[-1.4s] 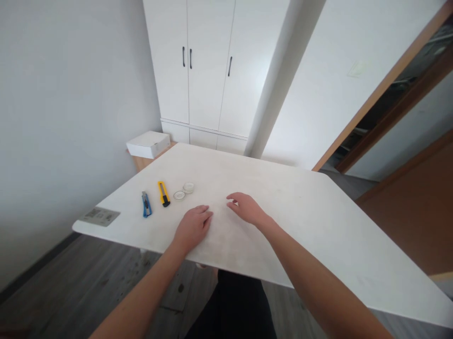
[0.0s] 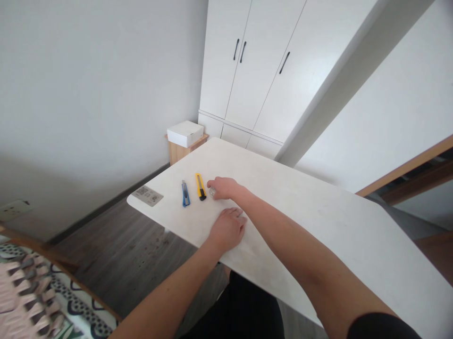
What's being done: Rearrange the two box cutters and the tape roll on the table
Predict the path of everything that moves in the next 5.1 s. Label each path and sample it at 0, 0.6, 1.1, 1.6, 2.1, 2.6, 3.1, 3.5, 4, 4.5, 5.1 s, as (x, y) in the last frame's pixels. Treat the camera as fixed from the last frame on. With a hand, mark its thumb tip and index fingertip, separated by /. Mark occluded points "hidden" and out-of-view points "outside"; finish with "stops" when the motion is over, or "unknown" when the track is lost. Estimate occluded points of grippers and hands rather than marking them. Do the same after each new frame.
clear tape rolls: (212, 192) (212, 194) (213, 194) (234, 193) (283, 232) (287, 231) (287, 231) (287, 231) (293, 232) (356, 246) (358, 250)
right hand: (214, 197)/(208, 188) (215, 200)/(210, 191) (215, 200)/(210, 192) (236, 200)/(231, 191) (286, 240)/(278, 227) (317, 255)/(313, 239) (335, 271)/(335, 259) (299, 244)/(297, 226) (300, 243)/(292, 228) (358, 255)/(349, 241) (351, 259)/(350, 249)

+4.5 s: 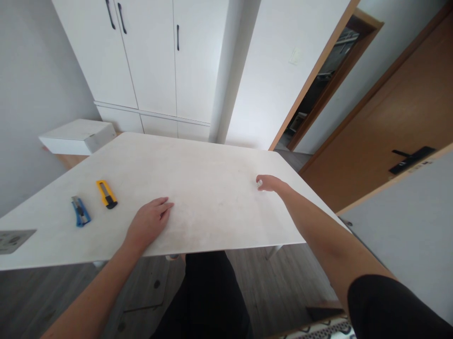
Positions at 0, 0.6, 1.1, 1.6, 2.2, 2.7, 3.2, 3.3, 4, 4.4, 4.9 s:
yellow box cutter: (107, 194) (107, 194) (107, 194) (134, 185) (264, 199) stops
blue box cutter: (80, 212) (80, 212) (80, 212) (80, 212) (80, 212) (80, 212) (72, 206) (85, 202) (269, 208) stops
right hand: (261, 190)/(257, 183) (256, 194)/(256, 188) (126, 196)/(130, 198) (148, 187)/(148, 184) (271, 202)/(267, 198) (188, 194)/(187, 195) (69, 216)/(80, 211) (94, 209)/(99, 205) (276, 212)/(271, 207) (210, 205)/(210, 198) (202, 208)/(204, 196)

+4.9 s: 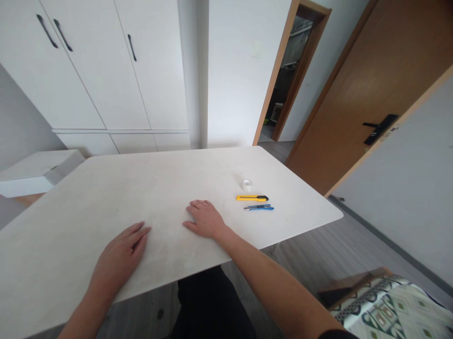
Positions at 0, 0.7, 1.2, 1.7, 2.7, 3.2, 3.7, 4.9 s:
yellow box cutter: (253, 199) (253, 199) (253, 199) (253, 199) (253, 199) (246, 198) (245, 176) (112, 197)
blue box cutter: (259, 207) (259, 207) (259, 207) (259, 207) (252, 208) (252, 198) (248, 176) (118, 197)
clear tape rolls: (247, 186) (247, 186) (247, 186) (247, 186) (247, 186) (247, 186) (245, 184) (110, 223)
right hand: (183, 224)/(186, 210) (184, 223)/(186, 210) (183, 223)/(186, 209) (184, 223)/(186, 210) (255, 205)/(252, 204) (256, 200)/(252, 199) (244, 186)/(249, 178) (106, 212)/(127, 204)

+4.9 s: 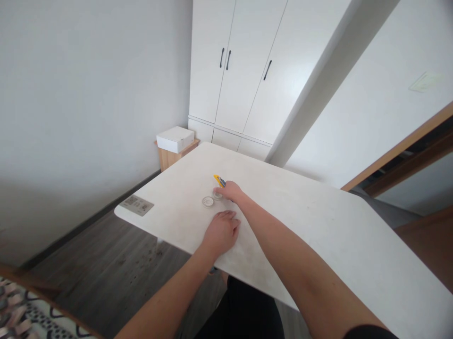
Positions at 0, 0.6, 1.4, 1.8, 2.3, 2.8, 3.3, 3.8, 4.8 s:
yellow box cutter: (219, 181) (203, 178) (194, 189) stops
blue box cutter: (223, 183) (208, 178) (200, 191) stops
right hand: (213, 189)/(223, 190) (205, 186)/(208, 183) (241, 191)/(237, 184) (302, 237)/(299, 229) (311, 260)/(312, 242) (314, 261)/(315, 244) stops

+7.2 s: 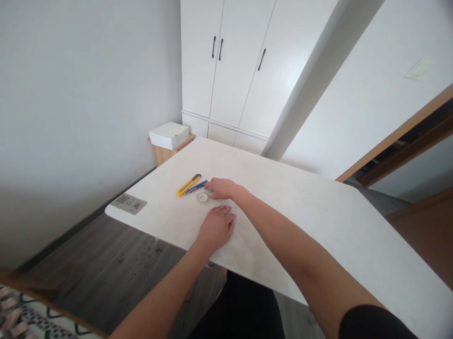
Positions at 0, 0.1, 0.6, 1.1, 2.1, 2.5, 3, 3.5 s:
clear tape rolls: (207, 194) (207, 194) (200, 197) (199, 199) (272, 214) (274, 223) stops
right hand: (214, 197)/(205, 189) (214, 197)/(206, 190) (202, 200)/(196, 193) (202, 202)/(195, 197) (275, 219)/(267, 210) (282, 241)/(272, 215) (304, 254)/(300, 232) (281, 236)/(270, 218)

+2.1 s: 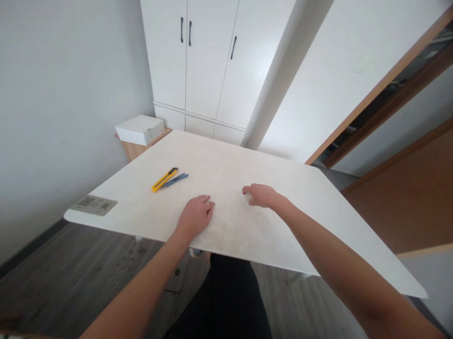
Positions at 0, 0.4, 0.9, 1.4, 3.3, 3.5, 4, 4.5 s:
clear tape rolls: (248, 198) (251, 205) (252, 206) (250, 206) (301, 198) (301, 200) stops
right hand: (251, 201)/(244, 194) (257, 219)/(249, 198) (276, 227)/(273, 210) (256, 215)/(247, 201) (304, 204)/(297, 195) (303, 207)/(297, 198) (275, 187)/(272, 183) (171, 171)/(168, 174)

